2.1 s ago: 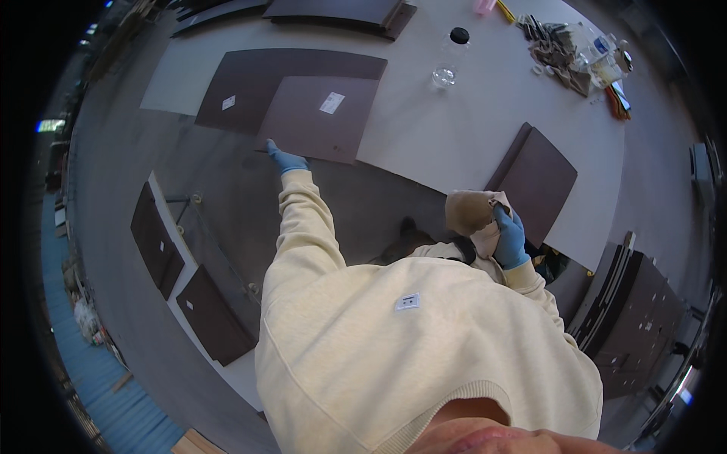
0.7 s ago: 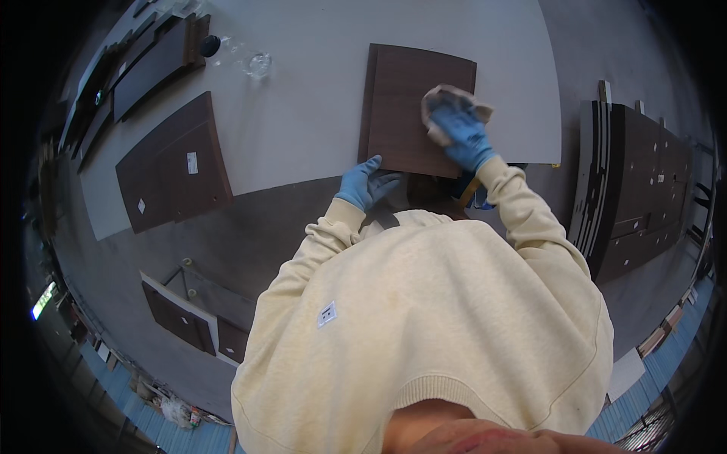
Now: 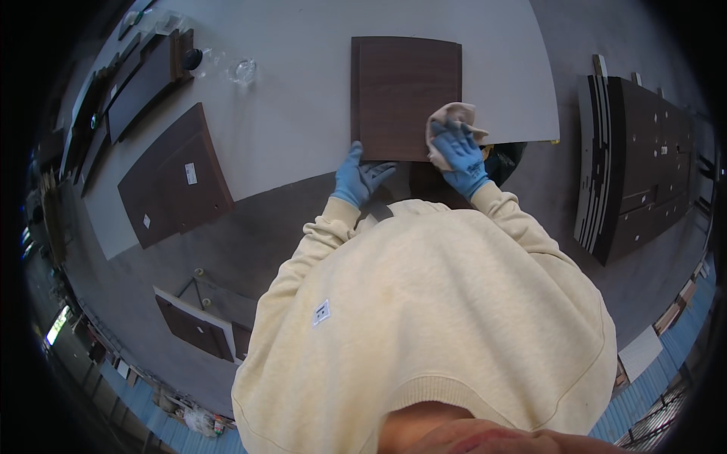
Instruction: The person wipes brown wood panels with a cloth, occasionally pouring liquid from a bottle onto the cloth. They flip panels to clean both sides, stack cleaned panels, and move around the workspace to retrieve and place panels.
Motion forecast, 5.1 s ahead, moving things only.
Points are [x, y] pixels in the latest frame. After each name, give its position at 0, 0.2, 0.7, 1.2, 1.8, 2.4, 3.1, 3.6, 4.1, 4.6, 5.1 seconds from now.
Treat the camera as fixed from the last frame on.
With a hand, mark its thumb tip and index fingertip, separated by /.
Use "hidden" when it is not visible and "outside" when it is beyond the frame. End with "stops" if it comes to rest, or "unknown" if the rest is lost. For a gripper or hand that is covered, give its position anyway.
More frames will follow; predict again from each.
beige cloth: [452, 127] [475, 124] [489, 116] [425, 142] [423, 19] [466, 81] [460, 119] [391, 121] [462, 28] [420, 30] [371, 109]
small brown wood panel: [409, 99] [413, 98] [426, 86] [397, 93] [403, 116] [332, 102] [189, 186] stops
left hand: [362, 146]/[375, 148] [368, 139]/[388, 150] [366, 83]/[381, 85] [376, 98]/[381, 93] [380, 133]/[381, 108] [280, 145]/[278, 117] [188, 218]/[185, 212] [251, 177]/[238, 166] [365, 145]/[347, 119] [363, 147]/[347, 121] [327, 136]/[329, 119]
right hand: [431, 159]/[425, 141] [471, 131]/[471, 114] [474, 125]/[483, 102] [423, 151]/[420, 126] [410, 48]/[400, 20] [479, 75]/[471, 67] [485, 103]/[479, 96] [399, 150]/[382, 130] [438, 31]/[442, 18] [390, 45]/[390, 28] [364, 143]/[349, 120]

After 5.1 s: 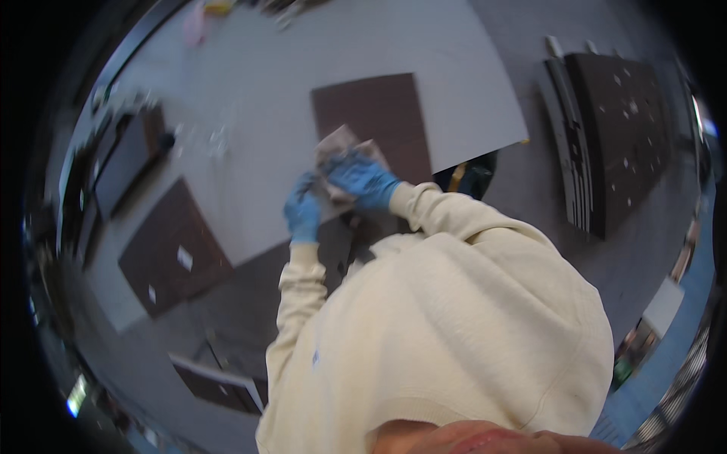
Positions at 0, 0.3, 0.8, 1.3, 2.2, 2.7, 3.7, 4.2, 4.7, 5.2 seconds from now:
beige cloth: [343, 157] [360, 163] [390, 110] [473, 176] [377, 166] [294, 101] [397, 110] [391, 141] [360, 167] [210, 276]
small brown wood panel: [373, 131] [373, 131] [373, 131] [372, 135] [319, 137] [359, 180] [368, 112] [304, 142] [212, 268] [233, 263]
left hand: [307, 190]/[306, 174] [333, 143]/[331, 120] [337, 146]/[336, 119] [340, 148]/[313, 134] [342, 154]/[325, 134] [323, 206]/[322, 166] [332, 166]/[332, 129] [266, 180]/[276, 166] [216, 291]/[213, 271] [225, 299]/[228, 279]
right hand: [344, 191]/[325, 172] [342, 205]/[322, 192] [380, 141]/[375, 113] [476, 168]/[472, 158] [389, 140]/[380, 135] [325, 123]/[313, 87] [370, 154]/[369, 122] [393, 183]/[387, 162] [370, 162]/[359, 144] [243, 298]/[210, 299]

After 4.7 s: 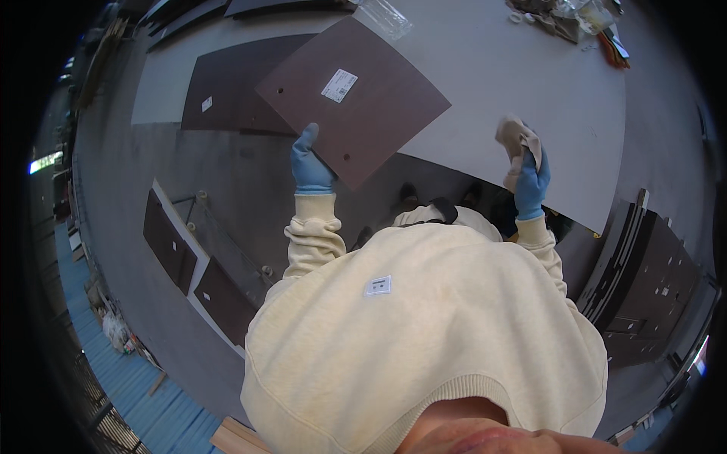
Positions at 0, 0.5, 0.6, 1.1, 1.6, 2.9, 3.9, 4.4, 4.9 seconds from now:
beige cloth: [517, 145] [324, 110] [326, 132] [437, 121] hidden [475, 107] [409, 85] [412, 76] outside
small brown wood panel: [350, 100] [356, 118] [355, 117] [291, 95] [265, 89] [273, 78] stops
clear plastic bottle with black cap: [383, 16] [383, 16] [383, 16] [383, 16] [379, 6] outside stops
long brown wood panel: [284, 5] [284, 5] [284, 5] [284, 5] [284, 5] outside outside [283, 2] [316, 1]
left hand: [311, 128]/[321, 113] [300, 147]/[318, 134] [303, 140]/[322, 134] [268, 132]/[275, 124] [247, 124]/[257, 126] [279, 7]/[281, 18] [290, 4]/[295, 17] [274, 7]/[278, 10] [298, 34]/[303, 24]
right hand: [528, 148]/[529, 131] [328, 156]/[303, 127] [337, 177]/[308, 150] [439, 131]/[433, 113] [382, 27]/[407, 6] [456, 116]/[490, 109] [413, 103]/[417, 92] [412, 94]/[415, 85] outside

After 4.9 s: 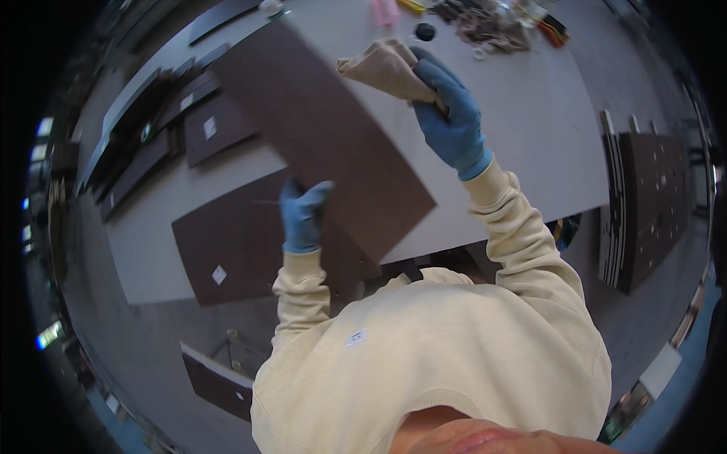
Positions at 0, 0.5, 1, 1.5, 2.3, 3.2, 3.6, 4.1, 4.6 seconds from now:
beige cloth: [386, 69] [475, 216] [484, 180] [479, 190] [585, 226] [508, 285] [463, 312] [405, 199] [620, 159]
long brown wood panel: [324, 136] [319, 169] [277, 223] [265, 125] [273, 109] stops
left hand: [324, 185]/[316, 167] [317, 209]/[310, 194] [288, 241]/[271, 230] [267, 140]/[262, 136] [281, 166]/[279, 159] [358, 300]/[350, 286] [388, 315]/[380, 301] [416, 293]/[408, 279] [466, 208]/[458, 199]
right hand: [419, 101]/[416, 74] [499, 223]/[489, 216] [503, 187]/[497, 176] [497, 192]/[489, 182] [581, 208]/[582, 203] [369, 120]/[358, 106] [462, 296]/[451, 296] [416, 202]/[406, 197] [615, 156]/[612, 154]

